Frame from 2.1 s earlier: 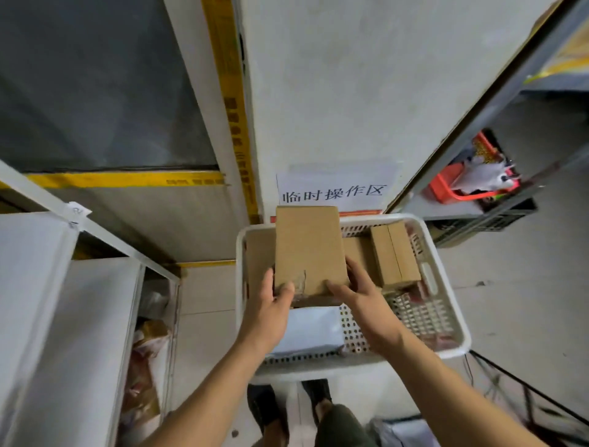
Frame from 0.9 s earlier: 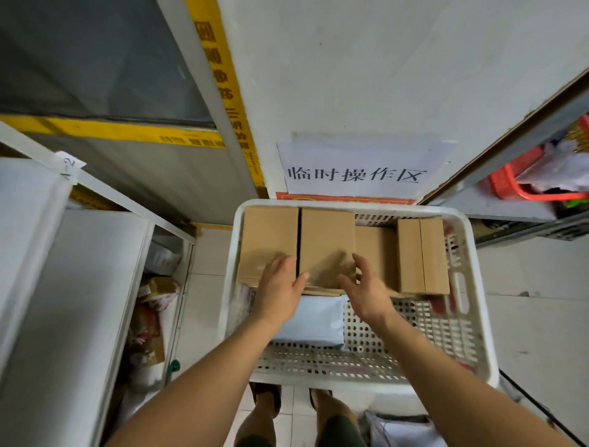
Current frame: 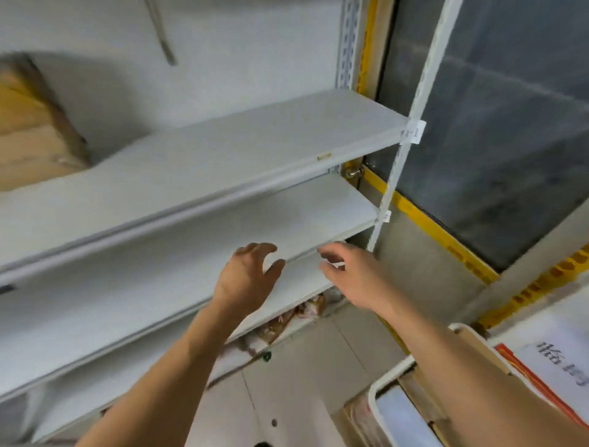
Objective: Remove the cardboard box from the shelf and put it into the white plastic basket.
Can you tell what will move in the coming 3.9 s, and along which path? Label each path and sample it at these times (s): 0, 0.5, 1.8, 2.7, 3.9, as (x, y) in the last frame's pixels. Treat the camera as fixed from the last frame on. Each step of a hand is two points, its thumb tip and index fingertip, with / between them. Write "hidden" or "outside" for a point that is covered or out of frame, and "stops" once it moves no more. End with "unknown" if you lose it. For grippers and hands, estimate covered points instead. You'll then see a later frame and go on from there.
brown cardboard box with scuffed top: hidden outside outside outside (460, 303)
left hand: (283, 257)/(276, 246) (20, 235)/(11, 225) outside outside (420, 317)/(422, 279)
right hand: (321, 262)/(318, 247) (64, 223)/(56, 203) outside outside (461, 350)/(494, 332)

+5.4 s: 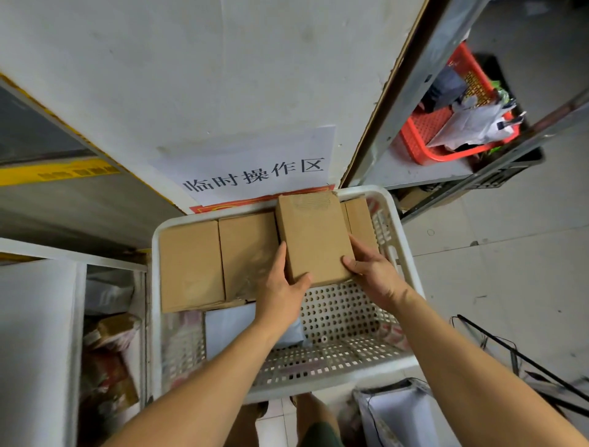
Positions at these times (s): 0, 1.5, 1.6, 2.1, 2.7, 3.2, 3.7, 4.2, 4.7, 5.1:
brown cardboard box with scuffed top: (316, 238) (298, 245) stops
left hand: (309, 274)/(282, 242) outside outside unknown
right hand: (342, 263)/(341, 237) outside outside unknown

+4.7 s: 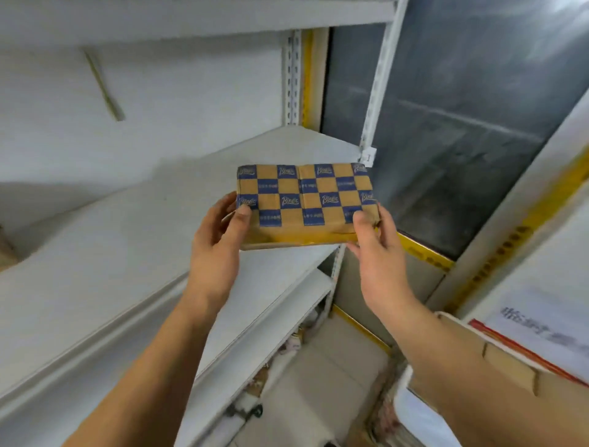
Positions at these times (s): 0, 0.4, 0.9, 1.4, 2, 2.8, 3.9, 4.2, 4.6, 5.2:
blue checkered box with yellow tape: (306, 205) (471, 281) (530, 341) (509, 338) (511, 332) (543, 334) stops
left hand: (241, 207)/(239, 195) (415, 262)/(421, 253) (481, 321)/(473, 311) (465, 322)/(458, 312) (472, 315)/(461, 306) (436, 280)/(421, 270) outside outside outside outside
right hand: (357, 210)/(359, 196) (509, 312)/(507, 300) (562, 372)/(566, 366) (536, 370)/(545, 368) (537, 358)/(550, 361) (478, 295)/(467, 282) (25, 298)/(17, 270) outside outside outside/(18, 223)

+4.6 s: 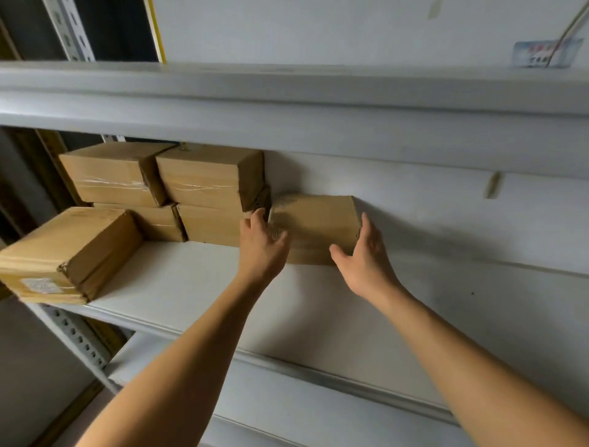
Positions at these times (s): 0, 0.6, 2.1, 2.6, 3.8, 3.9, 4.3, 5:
small brown cardboard box with torn patch: (313, 227) (343, 255) hidden hidden hidden hidden hidden hidden
left hand: (284, 233)/(267, 216) (314, 238)/(312, 243) unknown
right hand: (333, 246)/(368, 217) (349, 250)/(364, 248) unknown

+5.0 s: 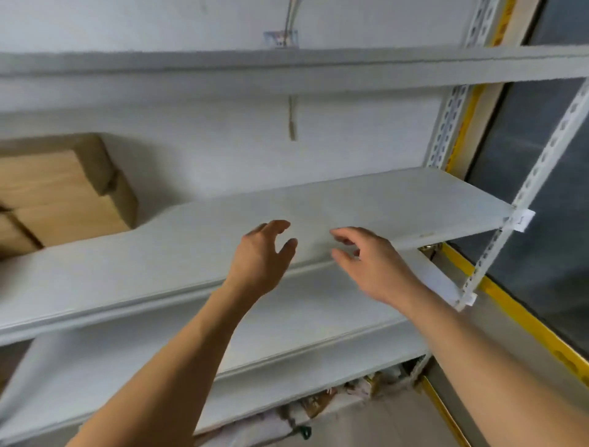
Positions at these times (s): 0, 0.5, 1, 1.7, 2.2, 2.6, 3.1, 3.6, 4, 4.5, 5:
worn cardboard box with white label: hidden outside outside outside outside (74, 233) (257, 199) (435, 266) outside outside outside
left hand: (295, 240)/(288, 224) (140, 225)/(123, 213) outside outside outside (47, 254)/(23, 233) (234, 213)/(230, 193) (403, 272)/(408, 249) outside outside outside
right hand: (336, 254)/(333, 235) (176, 222)/(171, 204) outside outside outside (104, 244)/(102, 226) (271, 216)/(278, 197) (445, 298)/(463, 277) outside outside outside

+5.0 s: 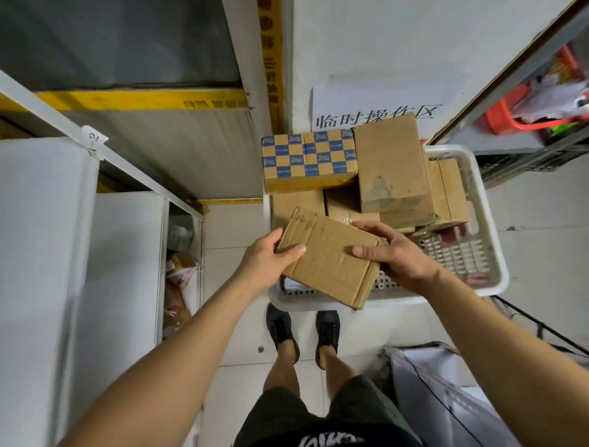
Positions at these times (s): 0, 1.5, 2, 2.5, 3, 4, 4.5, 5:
worn cardboard box with white label: (329, 256) (318, 264) (318, 275) (318, 275) hidden hidden hidden hidden
left hand: (306, 246)/(300, 235) (298, 263)/(286, 249) (246, 258)/(242, 246) outside unknown
right hand: (354, 255)/(353, 232) (340, 259)/(346, 246) (300, 253)/(292, 235) outside unknown

